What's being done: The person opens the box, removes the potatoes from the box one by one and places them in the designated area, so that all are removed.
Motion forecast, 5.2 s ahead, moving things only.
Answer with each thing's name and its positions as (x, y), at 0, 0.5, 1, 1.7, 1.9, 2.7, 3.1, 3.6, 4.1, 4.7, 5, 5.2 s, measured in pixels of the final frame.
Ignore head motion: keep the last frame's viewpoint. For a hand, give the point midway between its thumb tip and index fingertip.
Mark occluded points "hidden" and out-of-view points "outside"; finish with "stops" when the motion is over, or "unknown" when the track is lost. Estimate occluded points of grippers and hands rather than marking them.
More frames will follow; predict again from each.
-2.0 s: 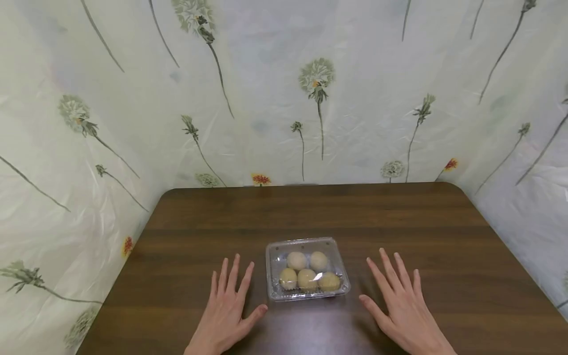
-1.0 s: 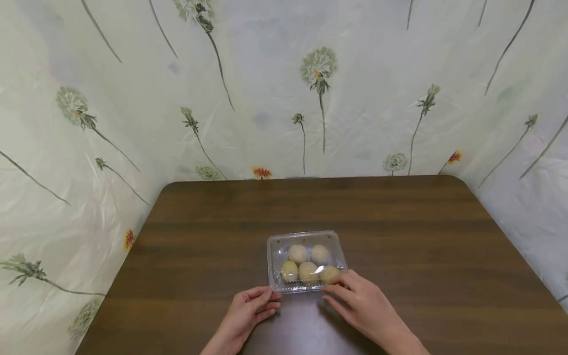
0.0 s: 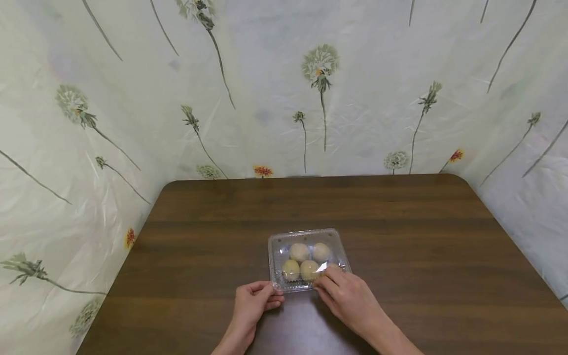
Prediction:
clear plastic clamshell box: (308, 260) (308, 260) (308, 259) (305, 248) stops
left hand: (288, 282) (287, 282) (287, 281) (285, 269) (285, 264) stops
right hand: (324, 282) (325, 281) (327, 275) (346, 270) (353, 268) (354, 261) (354, 262) (359, 261) (345, 264) (335, 264) (335, 267) (337, 270)

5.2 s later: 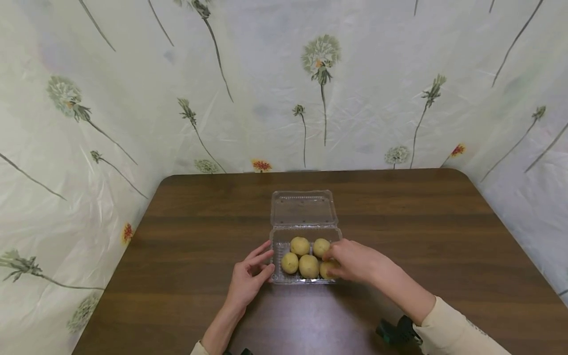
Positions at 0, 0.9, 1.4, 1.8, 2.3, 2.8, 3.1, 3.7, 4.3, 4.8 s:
small yellow potato: (327, 269) (327, 268) (327, 268) (326, 263) (325, 260) (331, 254) (333, 254) (343, 251) (359, 239) (373, 231)
right hand: (336, 266) (335, 265) (334, 264) (332, 260) (331, 258) (340, 248) (343, 246) (353, 243) (370, 233) (384, 225)

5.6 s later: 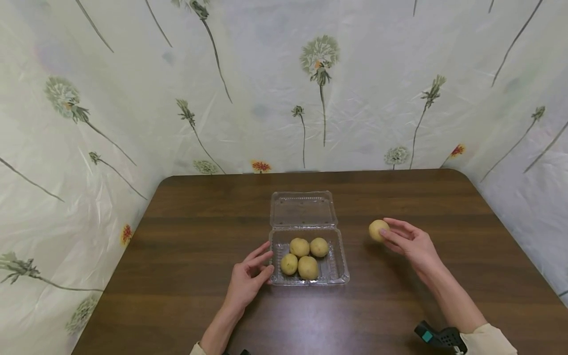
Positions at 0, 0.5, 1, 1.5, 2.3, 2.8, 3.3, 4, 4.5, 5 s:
right hand: (389, 225) (391, 225) (392, 225) (386, 224) (384, 224) (387, 223) (389, 223) (400, 233) (389, 245) (377, 251)

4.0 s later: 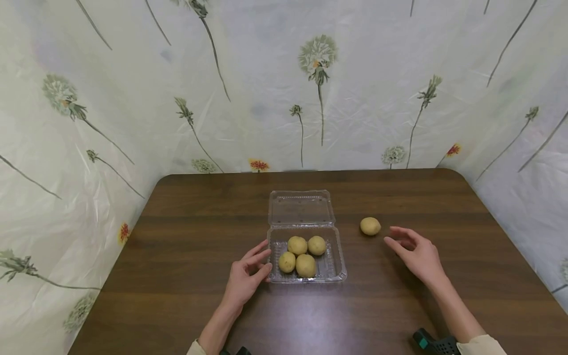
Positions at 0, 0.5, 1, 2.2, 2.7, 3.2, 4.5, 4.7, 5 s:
right hand: (397, 231) (386, 243) (374, 249) (341, 248) (328, 252) (321, 253) (309, 257) stops

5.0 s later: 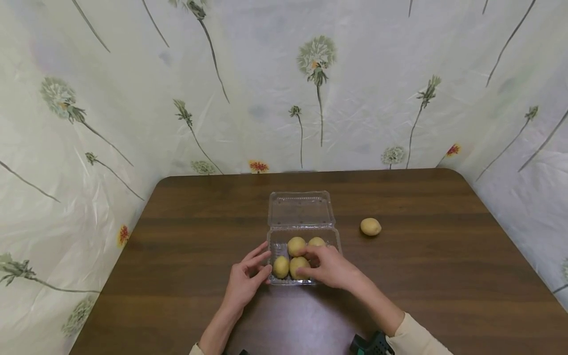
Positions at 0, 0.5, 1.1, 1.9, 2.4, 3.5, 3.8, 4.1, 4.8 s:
small yellow potato: (300, 268) (299, 269) (299, 269) (299, 269) (302, 267) (307, 264) (309, 262) (314, 262) (317, 261)
right hand: (305, 260) (305, 263) (306, 264) (306, 264) (309, 263) (313, 259) (317, 256) (321, 256) (325, 257)

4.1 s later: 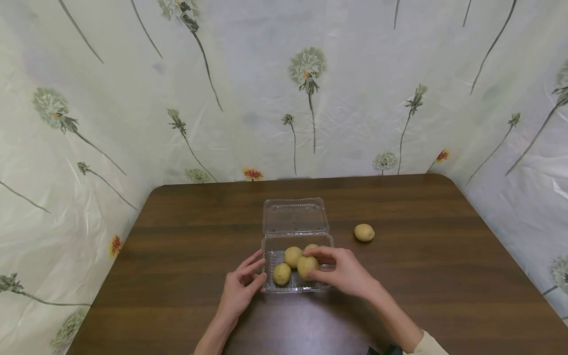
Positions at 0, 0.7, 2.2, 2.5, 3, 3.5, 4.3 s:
small yellow potato: (308, 267) (311, 267) (325, 263) (327, 263) (333, 260) (338, 259) (345, 259)
right hand: (315, 261) (319, 262) (333, 257) (335, 257) (341, 254) (346, 253) (353, 253)

